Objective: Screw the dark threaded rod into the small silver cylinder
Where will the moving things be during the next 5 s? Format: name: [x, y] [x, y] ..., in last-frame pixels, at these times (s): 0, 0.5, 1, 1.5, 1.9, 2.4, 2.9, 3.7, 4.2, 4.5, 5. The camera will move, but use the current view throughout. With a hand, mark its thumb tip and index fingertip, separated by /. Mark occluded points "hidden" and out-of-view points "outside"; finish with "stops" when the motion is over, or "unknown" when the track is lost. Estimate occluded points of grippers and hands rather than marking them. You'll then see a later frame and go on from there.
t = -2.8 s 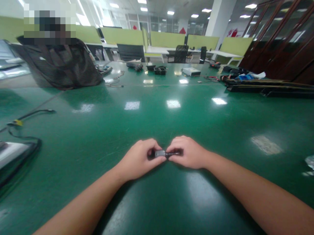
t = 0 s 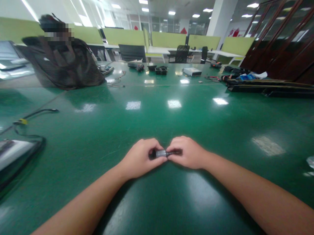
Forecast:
dark threaded rod: [174, 153] [175, 153] [177, 153] [185, 150] [178, 151] [175, 154] [175, 154] [174, 154] [183, 151] [187, 148] [178, 151]
right hand: [169, 157]/[167, 156] [170, 158]/[168, 157] [174, 158]/[173, 156] [184, 154]/[183, 154] [173, 157]/[172, 154] [171, 159]/[168, 156] [170, 159]/[168, 157] [171, 158]/[169, 157] [181, 157]/[179, 155] [186, 152]/[185, 150] [173, 156]/[171, 154]

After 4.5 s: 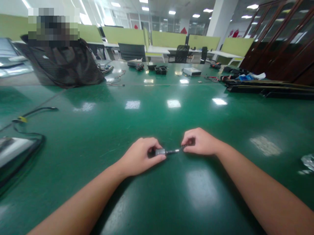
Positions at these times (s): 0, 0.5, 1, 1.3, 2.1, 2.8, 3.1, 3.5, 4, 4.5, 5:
dark threaded rod: [185, 147] [177, 149] [173, 152] [173, 151] [173, 152] [174, 152] [174, 152] [175, 153] [180, 152] [185, 150] [173, 152]
right hand: [184, 150]/[183, 148] [172, 154]/[170, 152] [171, 156]/[168, 153] [170, 156]/[166, 153] [170, 157]/[167, 154] [169, 156]/[167, 156] [170, 156]/[169, 156] [172, 157]/[170, 156] [178, 156]/[178, 156] [184, 154]/[181, 153] [170, 158]/[166, 155]

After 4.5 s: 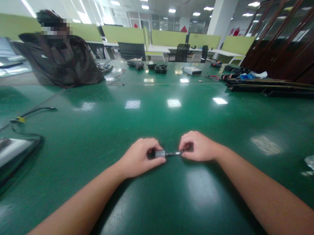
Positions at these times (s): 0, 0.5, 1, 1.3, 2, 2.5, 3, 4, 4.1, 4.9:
dark threaded rod: [185, 151] [173, 154] [173, 154] [174, 154] [175, 154] [176, 154] [186, 151] [185, 152] [180, 151] [173, 154]
right hand: [184, 155]/[182, 154] [170, 159]/[167, 156] [170, 158]/[168, 157] [169, 158]/[168, 157] [172, 158]/[170, 158] [174, 158]/[173, 158] [186, 154]/[184, 154] [181, 157]/[179, 155] [175, 158]/[173, 155] [168, 158]/[166, 155]

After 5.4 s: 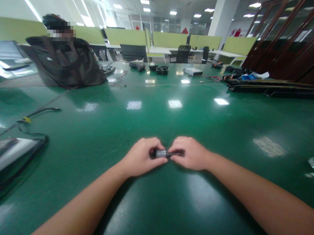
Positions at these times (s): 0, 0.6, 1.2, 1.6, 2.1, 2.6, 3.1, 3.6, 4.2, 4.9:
dark threaded rod: [176, 154] [177, 154] [180, 152] [186, 149] [175, 152] [175, 153] [175, 152] [176, 153] [176, 153] [183, 150]
right hand: [172, 158]/[168, 157] [175, 158]/[171, 158] [177, 157]/[177, 156] [185, 153]/[185, 152] [172, 158]/[167, 153] [170, 157]/[167, 155] [171, 155]/[168, 154] [173, 156]/[170, 156] [172, 157]/[171, 156] [181, 154]/[181, 153]

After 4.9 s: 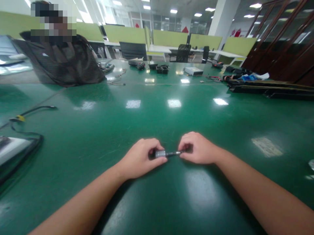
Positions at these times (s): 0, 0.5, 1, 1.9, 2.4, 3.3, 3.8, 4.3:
dark threaded rod: [184, 151] [183, 152] [176, 154] [176, 154] [177, 155] [178, 154] [187, 151] [187, 151]
right hand: [182, 155]/[181, 154] [179, 156]/[179, 155] [172, 159]/[169, 156] [170, 158]/[168, 158] [172, 159]/[170, 158] [174, 159]/[173, 157] [186, 155]/[185, 154] [184, 156]/[183, 155]

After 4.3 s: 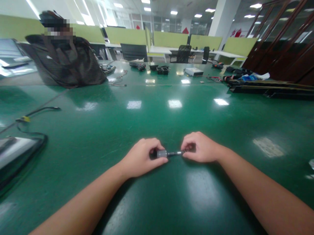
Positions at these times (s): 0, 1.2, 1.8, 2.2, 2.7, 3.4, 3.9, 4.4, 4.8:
dark threaded rod: [187, 151] [176, 154] [176, 154] [177, 155] [177, 155] [179, 154] [188, 149] [184, 151] [176, 154]
right hand: [184, 155]/[183, 155] [172, 159]/[169, 156] [171, 159]/[168, 158] [173, 159]/[170, 158] [174, 159]/[171, 157] [175, 159]/[176, 157] [187, 153]/[186, 152] [180, 157]/[180, 155] [173, 159]/[168, 155]

